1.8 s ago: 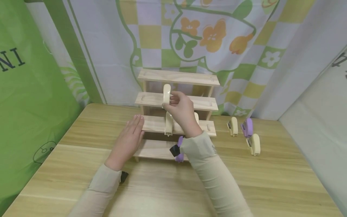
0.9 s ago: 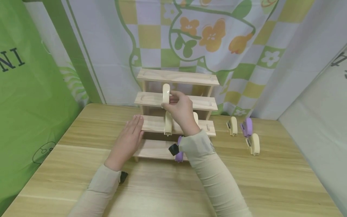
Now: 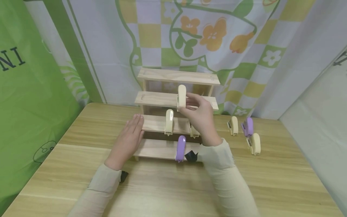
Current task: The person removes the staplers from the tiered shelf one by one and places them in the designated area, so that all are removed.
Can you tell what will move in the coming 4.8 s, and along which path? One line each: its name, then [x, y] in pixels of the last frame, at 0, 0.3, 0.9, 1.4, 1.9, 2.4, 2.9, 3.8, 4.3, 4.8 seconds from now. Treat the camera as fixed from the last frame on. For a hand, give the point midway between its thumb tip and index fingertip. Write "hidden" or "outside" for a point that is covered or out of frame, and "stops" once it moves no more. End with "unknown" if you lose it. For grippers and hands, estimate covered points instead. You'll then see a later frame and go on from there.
cream stapler: [182, 97] [190, 101] [217, 104] [233, 112] [240, 122] [239, 133] [238, 139] [239, 142] stops
right hand: [185, 101] [193, 104] [219, 108] [236, 115] [243, 125] [242, 135] [242, 141] [242, 144] [243, 145] [244, 141]

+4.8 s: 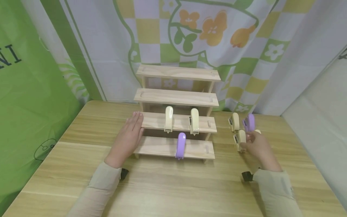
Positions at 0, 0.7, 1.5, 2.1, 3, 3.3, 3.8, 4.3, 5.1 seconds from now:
cream stapler: [194, 121] [194, 121] [194, 121] [194, 120] [194, 120] [196, 121] [204, 122] [219, 120] [224, 116]
right hand: [245, 138] [237, 127] [208, 124] [199, 124] [198, 125] [199, 125] [209, 125] [224, 124] [228, 119]

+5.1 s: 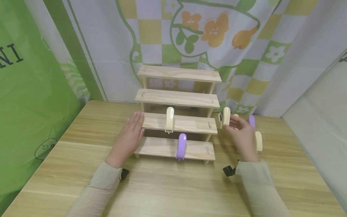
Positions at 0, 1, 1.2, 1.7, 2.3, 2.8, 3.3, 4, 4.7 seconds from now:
right hand: [228, 120] [223, 124] [224, 124] [226, 124] [229, 118] [225, 115] [202, 118] [177, 123] [172, 121]

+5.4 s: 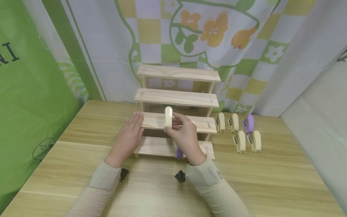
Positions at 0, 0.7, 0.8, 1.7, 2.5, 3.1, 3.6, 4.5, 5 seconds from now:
cream stapler: [169, 118] [174, 118] [176, 118] [199, 119] [228, 123] [228, 132] [226, 137] [225, 141] [226, 143]
right hand: [171, 121] [178, 120] [179, 120] [203, 122] [231, 125] [232, 132] [230, 138] [228, 142] [229, 144]

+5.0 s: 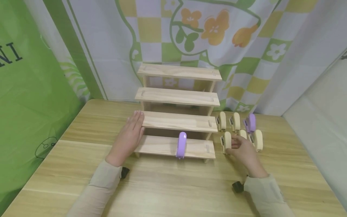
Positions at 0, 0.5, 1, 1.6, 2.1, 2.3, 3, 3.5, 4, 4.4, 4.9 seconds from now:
purple stapler: [182, 145] [182, 145] [182, 145] [182, 145] [181, 144] [181, 144] [180, 145] [186, 147] [204, 148] [220, 149] [242, 151]
right hand: [230, 143] [232, 137] [215, 139] [190, 145] [185, 145] [184, 144] [184, 145] [191, 147] [207, 149] [225, 149] [245, 151]

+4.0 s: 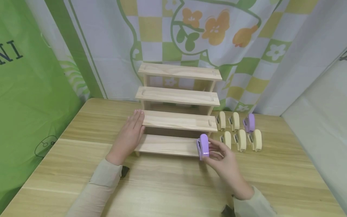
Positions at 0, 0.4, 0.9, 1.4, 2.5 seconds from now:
purple stapler: [203, 147] [220, 148] [241, 150] [252, 156] [255, 159]
right hand: [207, 148] [224, 149] [244, 150] [255, 155] [259, 158]

